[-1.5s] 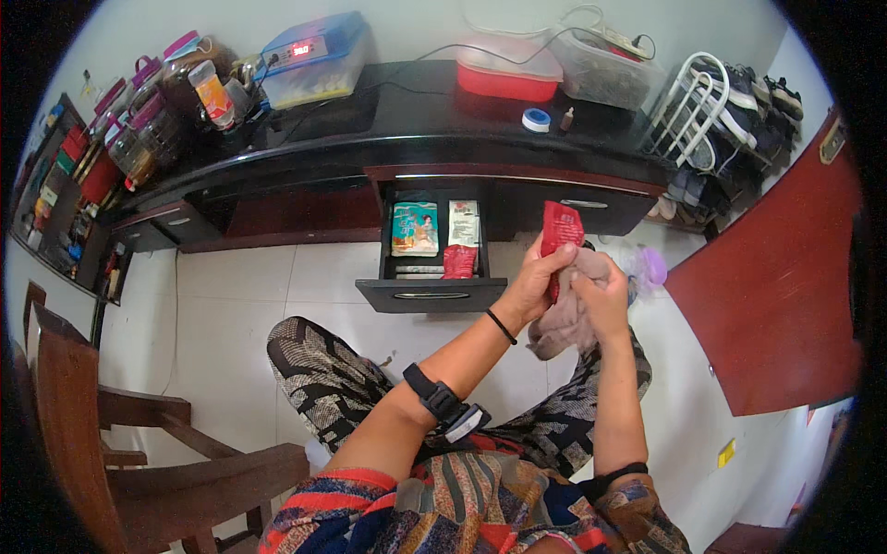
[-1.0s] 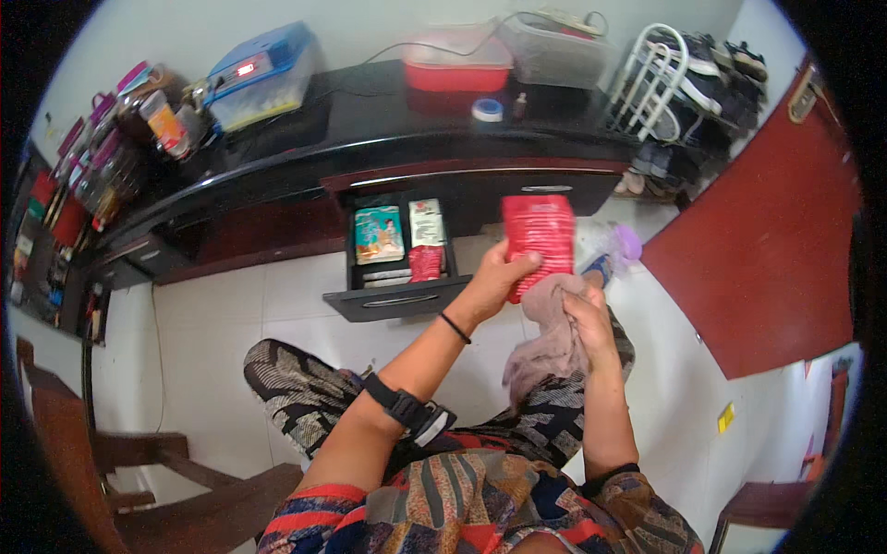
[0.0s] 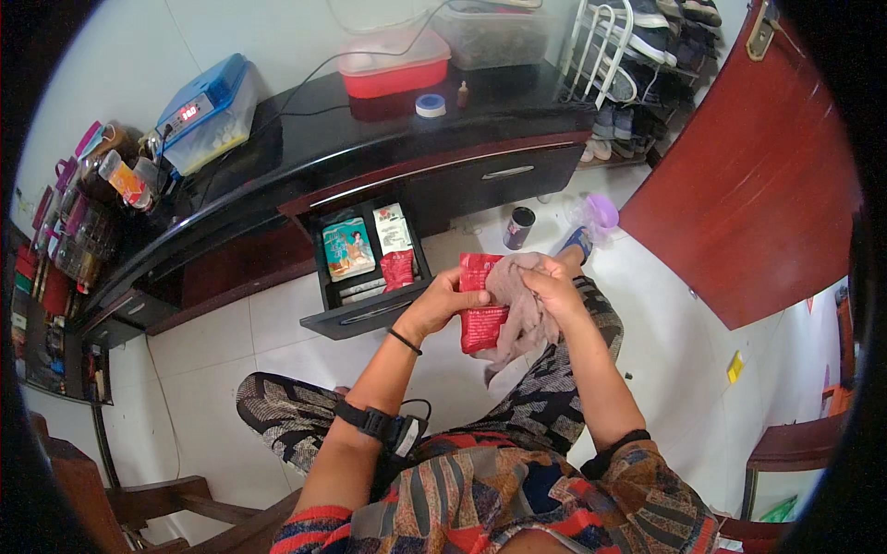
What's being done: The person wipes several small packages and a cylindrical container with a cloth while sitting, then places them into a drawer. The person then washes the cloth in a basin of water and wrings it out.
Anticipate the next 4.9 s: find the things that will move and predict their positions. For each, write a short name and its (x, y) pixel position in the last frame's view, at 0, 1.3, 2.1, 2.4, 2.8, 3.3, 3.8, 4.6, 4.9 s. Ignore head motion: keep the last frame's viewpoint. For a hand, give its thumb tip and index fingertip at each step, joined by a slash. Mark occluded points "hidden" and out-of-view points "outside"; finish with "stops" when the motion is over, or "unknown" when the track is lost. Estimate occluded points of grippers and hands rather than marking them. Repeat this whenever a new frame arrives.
red packet: (480, 302) (463, 272) (462, 258) (466, 260) (323, 250) (363, 239) (365, 247) (367, 237) (367, 237)
red packet: (398, 270) (398, 270) (398, 270) (398, 270) (398, 270) (398, 270) (398, 270) (387, 277) (345, 245)
pinkish-beige cloth: (520, 310) (513, 316) (514, 291) (509, 296) (533, 251) (532, 258) (524, 261) stops
left hand: (486, 295)/(492, 274) (437, 246)/(459, 228) (448, 240)/(473, 225) (477, 262)/(464, 238) (325, 256)/(324, 247) (355, 242)/(353, 239) (360, 251)/(348, 248) (383, 286)/(380, 283) (336, 246)/(330, 241)
right hand: (518, 271)/(509, 262) (515, 299)/(509, 274) (518, 269)/(520, 263) (511, 262)/(515, 247) (524, 237)/(529, 224) (528, 256)/(529, 234) (518, 259)/(520, 238) stops

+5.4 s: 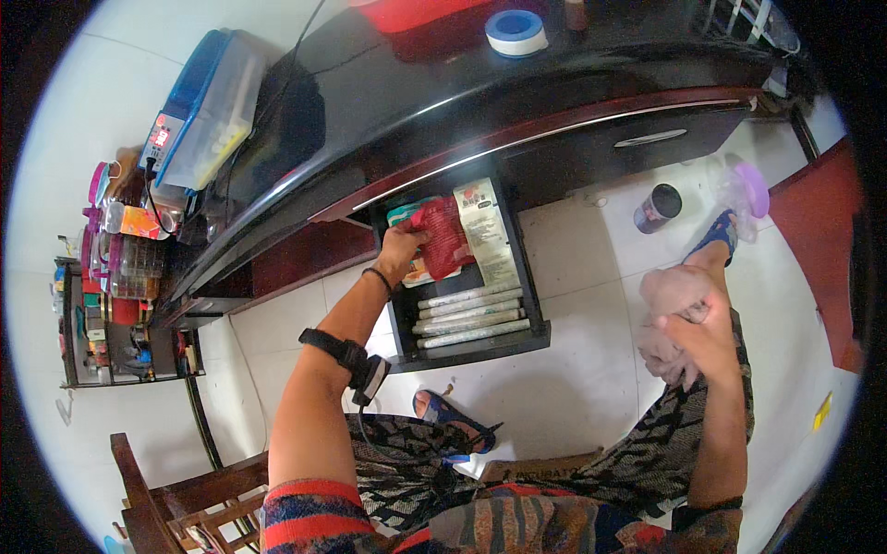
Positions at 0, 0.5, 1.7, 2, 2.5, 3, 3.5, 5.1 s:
red packet: (438, 237) (399, 249) (447, 243) (444, 232) stops
pinkish-beige cloth: (672, 320) (664, 319) (668, 323) (736, 292) (777, 322) (790, 344) (754, 327) (678, 446)
lilac cylindrical container with black lid: (657, 209) (657, 209) (657, 209) (657, 209) (657, 209) (659, 229) (662, 263) (606, 424)
left hand: (430, 231)/(430, 223) (381, 246)/(391, 223) (451, 248)/(445, 206) (453, 269)/(453, 244) (624, 259)/(631, 229) (664, 225)/(671, 187) (612, 232)/(620, 207) (602, 435)/(621, 384)
right hand: (663, 321)/(671, 275) (654, 317)/(660, 275) (662, 321)/(670, 279) (792, 272)/(766, 245) (836, 320)/(824, 275) (831, 351)/(822, 308) (801, 288)/(777, 258) (679, 454)/(671, 447)

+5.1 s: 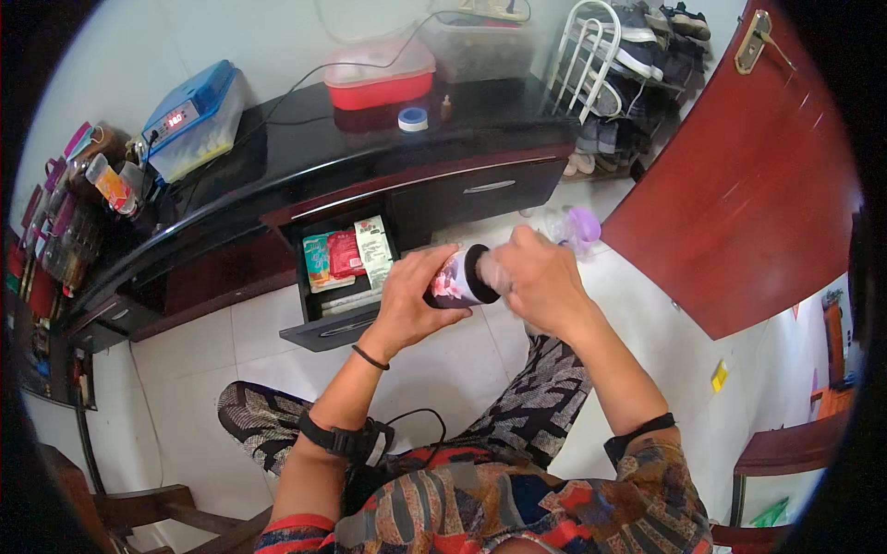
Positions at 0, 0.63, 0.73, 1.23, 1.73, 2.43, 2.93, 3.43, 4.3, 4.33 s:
pinkish-beige cloth: (502, 266) (543, 298) (540, 308) (447, 300) (488, 272) (477, 290) (511, 294) (466, 269) (448, 257) (450, 255)
lilac cylindrical container with black lid: (460, 277) (461, 250) (440, 263) (417, 249) (460, 262) (459, 273) (474, 285) (447, 253) (426, 258) (428, 260)
left hand: (466, 312)/(459, 247) (473, 282)/(445, 229) (457, 277)/(440, 234) (385, 226)/(422, 225) (446, 232)/(433, 225) (450, 250)/(450, 240) (456, 256)/(465, 250) (438, 237)/(446, 230) (421, 239)/(433, 233) (426, 242)/(434, 234)
right hand: (510, 280)/(495, 260) (558, 256)/(534, 235) (562, 254)/(541, 235) (438, 326)/(432, 287) (481, 248)/(488, 223) (472, 286)/(485, 250) (503, 213)/(484, 219) (460, 243)/(472, 217) (447, 240)/(453, 213) (448, 230)/(454, 207)

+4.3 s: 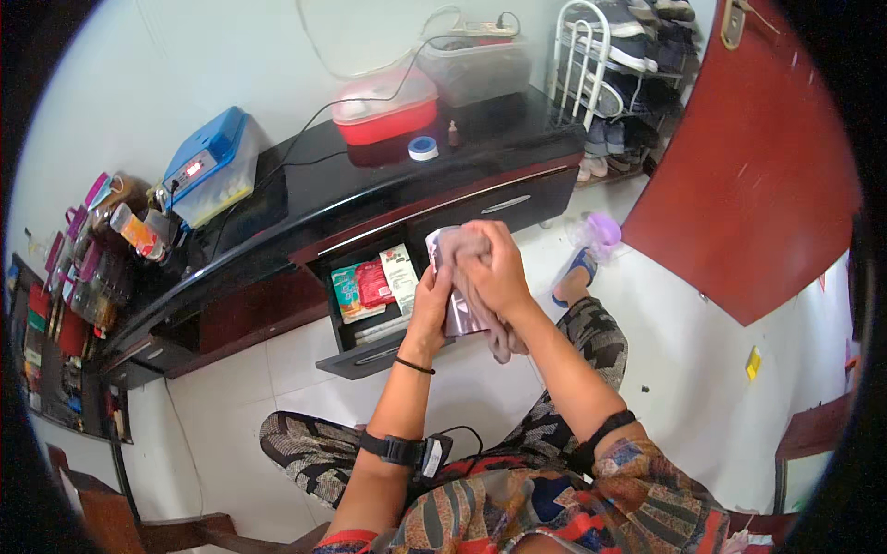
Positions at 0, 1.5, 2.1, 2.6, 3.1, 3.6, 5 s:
pinkish-beige cloth: (471, 277) (444, 313) (539, 278) (492, 309) (527, 287) (527, 301) (522, 311)
lilac cylindrical container with black lid: (452, 284) (420, 262) (438, 266) (459, 277) (459, 269) (379, 295) (380, 313)
left hand: (447, 267)/(455, 258) (391, 249)/(428, 245) (461, 290)/(429, 237) (458, 290)/(454, 239) (468, 286)/(461, 239) (385, 310)/(375, 282) (376, 339)/(376, 311)
right hand: (467, 253)/(470, 231) (446, 315)/(436, 300) (534, 265)/(532, 233) (499, 290)/(497, 281) (522, 249)/(518, 233) (521, 285)/(523, 276) (521, 311)/(519, 292)

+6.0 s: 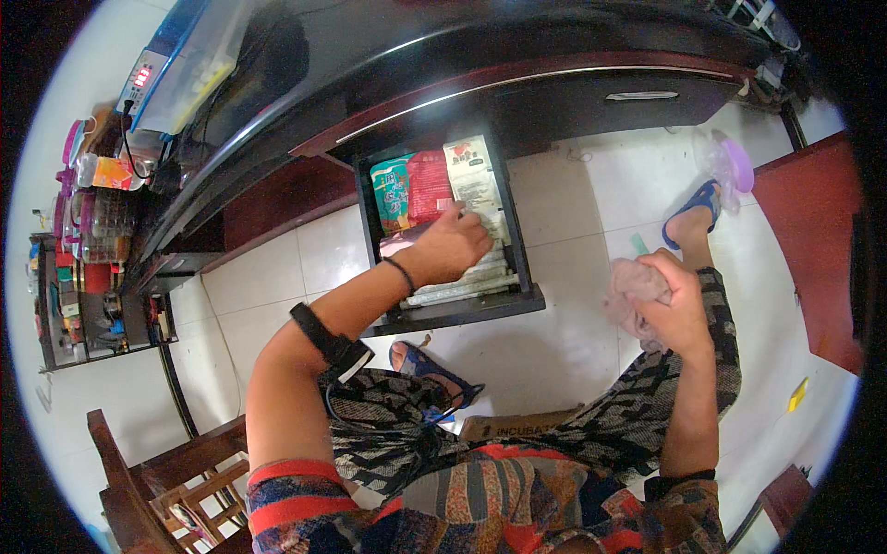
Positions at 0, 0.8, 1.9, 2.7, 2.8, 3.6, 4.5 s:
pinkish-beige cloth: hidden (635, 301) (635, 300) (634, 301) (635, 299) (614, 301) (509, 248)
lilac cylindrical container with black lid: (406, 244) (406, 244) (431, 248) (408, 249) stops
black drawer with silver handle: (452, 316) (452, 316) (452, 316) (452, 316) (452, 316) (452, 316) (422, 261)
left hand: (470, 254)/(480, 244) (504, 287)/(497, 267) (430, 282)/(454, 224) (483, 270)/(502, 257) (481, 271)/(497, 259) (515, 398)/(515, 380) (441, 235)/(436, 231)

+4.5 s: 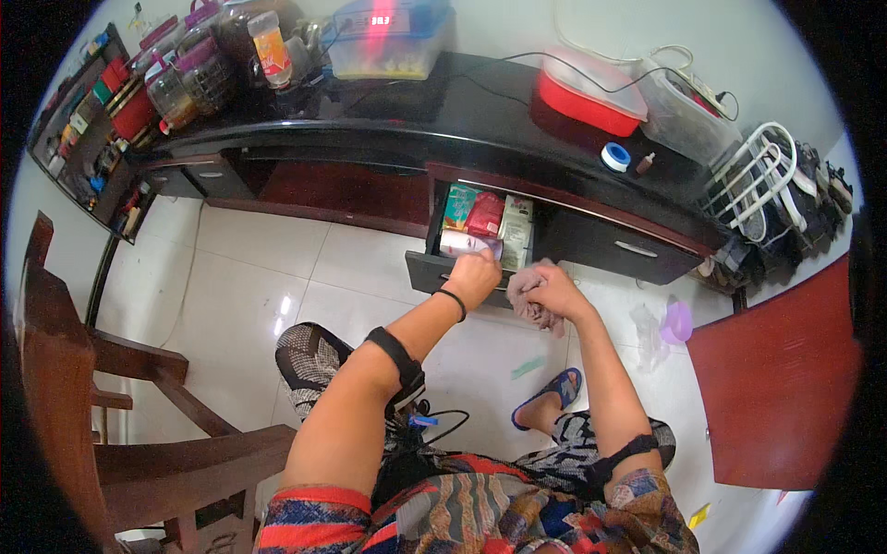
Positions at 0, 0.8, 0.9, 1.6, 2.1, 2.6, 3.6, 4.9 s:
pinkish-beige cloth: (534, 296) (597, 207) (603, 204) (527, 243) (530, 244) (534, 257) (353, 175) (387, 304)
black drawer with silver handle: (468, 283) (481, 228) (490, 225) (484, 211) (500, 217) stops
left hand: (487, 273)/(484, 270) (498, 239)/(499, 212) (500, 237)/(499, 212) (494, 236)/(496, 223) (481, 204)/(496, 203) (539, 242)/(545, 259) (336, 172)/(298, 129) (276, 198)/(309, 139)
right hand: (526, 295)/(527, 286) (653, 153)/(640, 138) (643, 156)/(632, 144) (559, 207)/(540, 206) (595, 224)/(579, 225) (543, 244)/(540, 236) (358, 107)/(348, 33) (636, 211)/(685, 118)

